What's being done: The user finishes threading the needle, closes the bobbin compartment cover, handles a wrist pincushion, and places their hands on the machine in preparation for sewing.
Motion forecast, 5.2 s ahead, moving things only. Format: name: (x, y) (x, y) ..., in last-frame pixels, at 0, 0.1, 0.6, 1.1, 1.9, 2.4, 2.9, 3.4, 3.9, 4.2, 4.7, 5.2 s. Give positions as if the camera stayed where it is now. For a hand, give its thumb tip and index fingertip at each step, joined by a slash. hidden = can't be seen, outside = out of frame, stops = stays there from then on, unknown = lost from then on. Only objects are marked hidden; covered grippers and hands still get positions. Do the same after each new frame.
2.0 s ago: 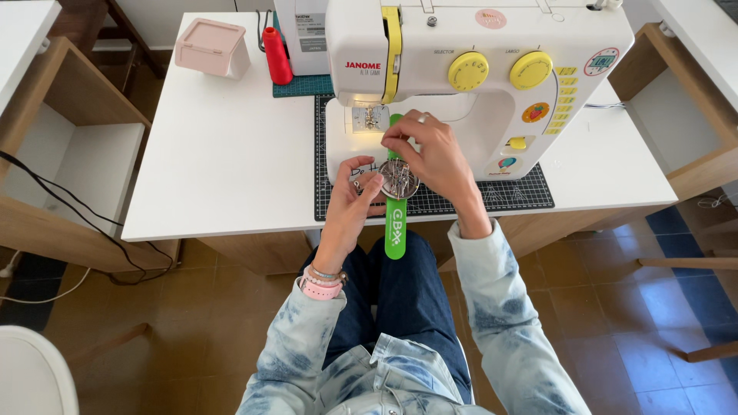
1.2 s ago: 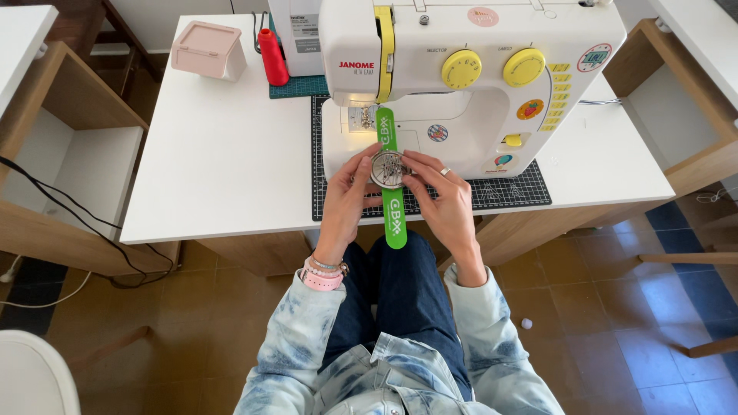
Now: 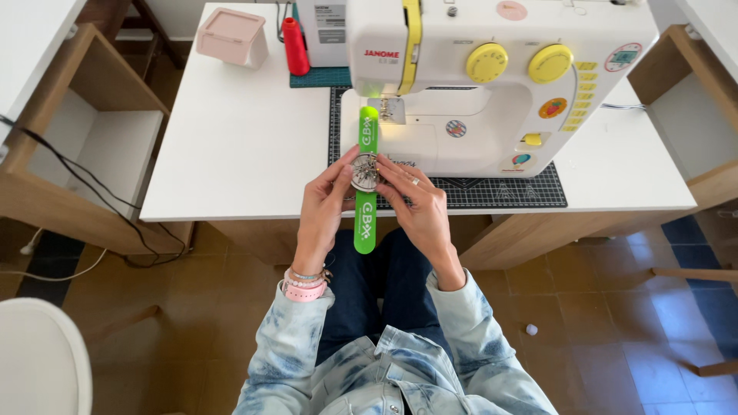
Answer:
green wrist pincushion with round metal pin dish: (366, 173) (349, 175) (304, 157) (302, 147) stops
left hand: (349, 171)/(356, 147) (325, 176)/(330, 152) (286, 156)/(291, 140) (285, 147)/(283, 134) (296, 145)/(283, 122) (379, 169)/(385, 141) (430, 177)/(434, 149) (429, 178)/(434, 149) (424, 179)/(432, 150) (415, 171)/(416, 145) (398, 164)/(396, 139) (396, 162)/(395, 139)
right hand: (378, 184)/(374, 165) (361, 187)/(357, 167) (311, 166)/(305, 142) (308, 154)/(306, 133) (320, 160)/(311, 137) (408, 166)/(397, 150) (534, 180)/(527, 167) (570, 169)/(570, 161) (509, 147)/(509, 144) (411, 111)/(413, 110) (588, 123)/(592, 123) (596, 130)/(608, 131)

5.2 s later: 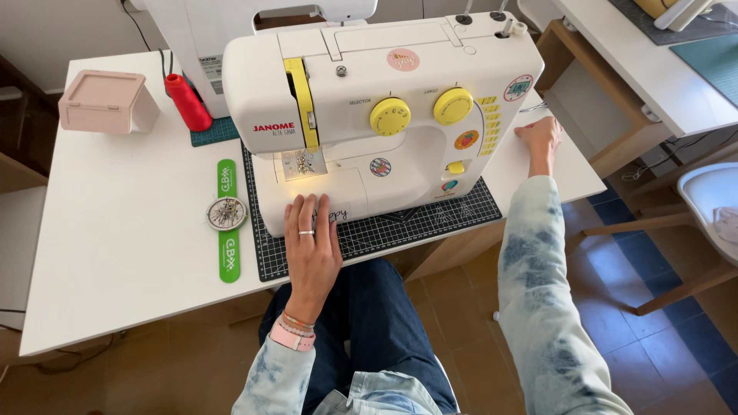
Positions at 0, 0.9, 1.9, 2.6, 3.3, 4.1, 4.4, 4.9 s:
left hand: (333, 220)/(326, 196) (338, 243)/(333, 220) (215, 220)/(217, 220) (323, 245)/(340, 207) (358, 217)/(319, 172) (313, 119)/(281, 73) (315, 95)/(295, 58) (296, 53)/(311, 24)
right hand: (515, 131)/(525, 131) (396, 236)/(396, 234) (335, 221)/(339, 224) (324, 293)/(298, 227) (371, 214)/(386, 159) (362, 113)/(371, 78) (334, 109)/(331, 75) (348, 78)/(327, 58)

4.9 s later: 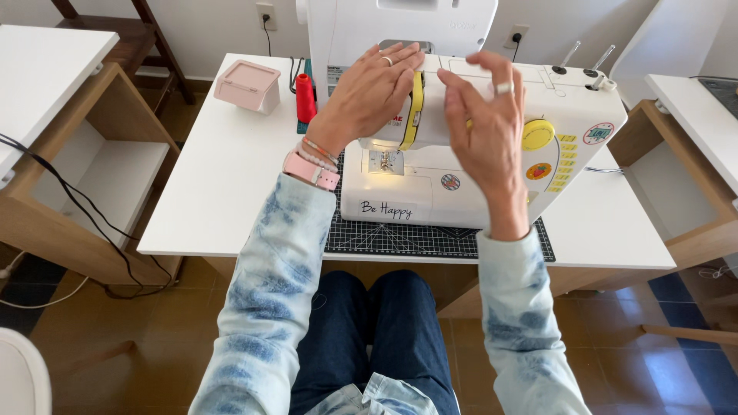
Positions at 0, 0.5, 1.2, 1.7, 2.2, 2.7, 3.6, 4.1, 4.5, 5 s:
left hand: (412, 70)/(426, 53) (412, 69)/(426, 51) (410, 67)/(422, 49) (395, 65)/(391, 47) (385, 74)/(386, 56) (379, 92)/(378, 65) (375, 165)/(354, 128) (395, 214)/(392, 184) (407, 223)/(404, 191) (410, 227)/(408, 195)
right hand: (453, 90)/(439, 74) (453, 43)/(422, 65) (521, 53)/(498, 67) (501, 101)/(477, 87) (604, 104)/(579, 88) (639, 115)/(609, 92) (583, 195)/(594, 167) (515, 226)/(523, 207) (504, 222)/(513, 202) (456, 224)/(451, 204)

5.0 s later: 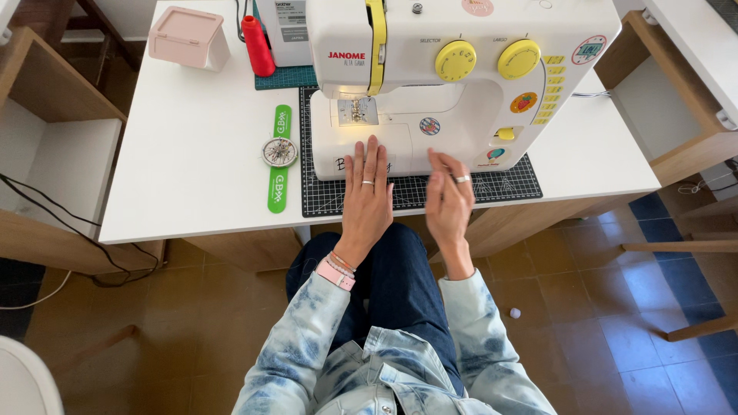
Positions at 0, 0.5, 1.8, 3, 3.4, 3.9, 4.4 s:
left hand: (390, 180)/(383, 146) (381, 184)/(386, 152) (367, 178)/(369, 145) (322, 194)/(332, 182) (347, 204)/(360, 196) (361, 205)/(373, 196) (326, 114)/(309, 120)
right hand: (438, 172)/(431, 150) (386, 171)/(384, 144) (386, 167)/(384, 143) (327, 216)/(323, 194) (420, 213)/(410, 183) (536, 198)/(541, 178) (493, 114)/(583, 81)

